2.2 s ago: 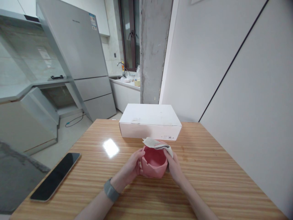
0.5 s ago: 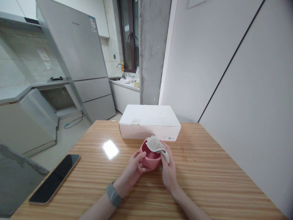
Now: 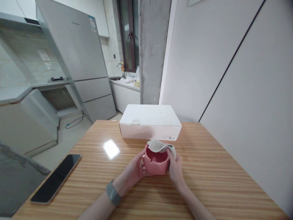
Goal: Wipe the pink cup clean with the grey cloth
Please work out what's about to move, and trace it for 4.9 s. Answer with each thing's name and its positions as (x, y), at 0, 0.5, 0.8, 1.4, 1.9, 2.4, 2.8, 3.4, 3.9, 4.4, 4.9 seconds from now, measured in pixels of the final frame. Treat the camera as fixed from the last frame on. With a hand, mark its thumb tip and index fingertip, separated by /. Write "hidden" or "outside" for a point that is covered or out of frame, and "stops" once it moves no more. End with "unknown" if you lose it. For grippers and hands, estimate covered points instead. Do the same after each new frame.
pink faceted cup: (156, 161) (155, 161) (154, 162) (151, 155) (157, 165) (154, 158) (153, 155) (153, 160) (155, 160) (154, 162) (153, 156)
right hand: (166, 148)/(162, 142) (163, 156)/(157, 143) (163, 147)/(154, 145) (162, 149)/(159, 144) (164, 146)/(161, 150) (163, 147)/(158, 148) (164, 148)/(160, 144) (161, 147)/(156, 144) (165, 145)/(160, 147) (161, 147)/(158, 147) (163, 150)/(158, 148)

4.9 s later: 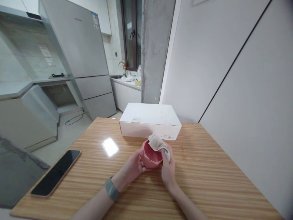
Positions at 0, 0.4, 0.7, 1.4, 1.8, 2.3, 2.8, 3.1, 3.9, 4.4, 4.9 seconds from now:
pink faceted cup: (152, 155) (156, 165) (154, 160) (158, 164) (156, 162) (153, 154) (157, 160) (151, 151) (151, 150) (150, 154) (148, 155)
grey cloth: (159, 145) (158, 147) (157, 145) (159, 147) (158, 145) (161, 144) (159, 143) (161, 143) (165, 142) (163, 145) (159, 149)
left hand: (145, 150)/(152, 149) (148, 156)/(155, 157) (148, 154)/(153, 155) (148, 153)/(156, 156) (149, 155)/(153, 156) (145, 150)/(152, 149) (147, 154)/(152, 156) (143, 148)/(147, 149) (141, 145)/(149, 144) (147, 154)/(142, 138) (141, 146)/(143, 144)
right hand: (162, 148)/(158, 147) (163, 145)/(160, 152) (163, 144)/(158, 148) (166, 143)/(162, 150) (165, 144)/(161, 150) (165, 147)/(160, 149) (165, 143)/(160, 147) (165, 145)/(159, 140) (167, 143)/(159, 139) (164, 146)/(158, 142) (161, 149)/(156, 144)

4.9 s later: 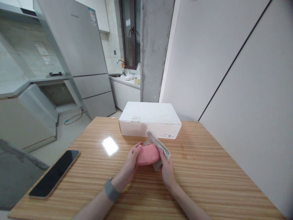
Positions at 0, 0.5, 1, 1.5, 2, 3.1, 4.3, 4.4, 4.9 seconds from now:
pink faceted cup: (148, 154) (151, 151) (153, 151) (150, 153) (152, 152) (150, 151) (153, 152) (153, 152) (153, 155)
grey cloth: (159, 148) (164, 148) (165, 149) (163, 148) (163, 149) (161, 152) (166, 147) stops
left hand: (141, 145)/(143, 143) (143, 146)/(150, 145) (144, 151)/(148, 143) (144, 150)/(145, 141) (146, 154)/(147, 141) (141, 147)/(144, 139) (146, 153)/(149, 143) (146, 154)/(148, 142) (152, 159)/(142, 139)
right hand: (161, 148)/(156, 143) (167, 144)/(162, 141) (169, 144)/(161, 141) (165, 145)/(160, 142) (168, 142)/(159, 140) (166, 144)/(158, 140) (172, 142)/(163, 139) (171, 143)/(161, 140) (170, 146)/(162, 143)

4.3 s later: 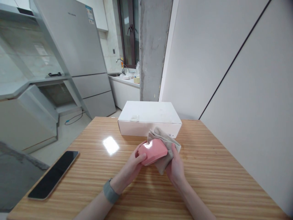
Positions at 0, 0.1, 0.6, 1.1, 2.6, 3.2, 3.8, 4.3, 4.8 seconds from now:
left hand: (145, 153)/(149, 143) (145, 154)/(148, 141) (151, 159)/(141, 139) (148, 153)/(143, 141) (148, 154)/(148, 144) (150, 157)/(151, 145) (143, 148)/(147, 146) (147, 153)/(147, 143) (146, 151)/(148, 143)
right hand: (172, 141)/(163, 139) (171, 143)/(161, 139) (170, 146)/(161, 142) (169, 145)/(162, 142) (172, 143)/(165, 141) (167, 151)/(162, 142) (172, 145)/(167, 142) (167, 149)/(162, 146) (173, 144)/(167, 141)

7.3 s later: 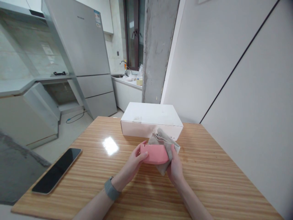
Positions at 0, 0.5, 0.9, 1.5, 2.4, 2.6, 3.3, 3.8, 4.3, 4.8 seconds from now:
pink faceted cup: (154, 154) (150, 150) (158, 159) (154, 160) (154, 159) (153, 159) (154, 158) (151, 155) (152, 153) (147, 151)
grey cloth: (166, 146) (164, 147) (167, 142) (161, 146) (163, 144) (160, 148) (164, 144) (161, 149) (164, 148) (158, 151)
left hand: (147, 151)/(148, 142) (142, 145)/(146, 145) (154, 163)/(150, 144) (155, 160)/(153, 147) (160, 170)/(147, 142) (154, 162)/(146, 143) (160, 171)/(147, 142) (152, 158)/(144, 141) (156, 164)/(145, 141) (145, 148)/(145, 143)
right hand: (170, 143)/(162, 140) (167, 143)/(160, 142) (171, 143)/(162, 142) (164, 152)/(157, 147) (166, 148)/(156, 146) (163, 151)/(157, 147) (166, 147)/(157, 144) (161, 152)/(156, 146) (166, 148)/(159, 144) (158, 156)/(154, 144)

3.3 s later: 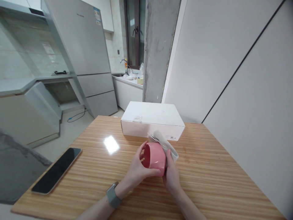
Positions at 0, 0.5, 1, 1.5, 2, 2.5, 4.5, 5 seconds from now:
pink faceted cup: (154, 159) (151, 156) (153, 154) (147, 152) (150, 151) (151, 152) (143, 151) (146, 150)
grey cloth: (164, 145) (162, 149) (165, 148) (158, 152) (163, 150) (164, 150) (156, 154) (161, 153)
left hand: (160, 173)/(147, 142) (152, 159)/(144, 141) (157, 166)/(146, 141) (145, 149)/(146, 144) (155, 163)/(141, 139) (156, 165)/(141, 137) (139, 145)/(148, 140) (144, 151)/(150, 145)
right hand: (167, 148)/(158, 144) (162, 153)/(157, 146) (167, 149)/(159, 145) (159, 157)/(154, 145) (166, 150)/(160, 146) (164, 151)/(160, 147) (157, 162)/(152, 153) (161, 158)/(155, 149)

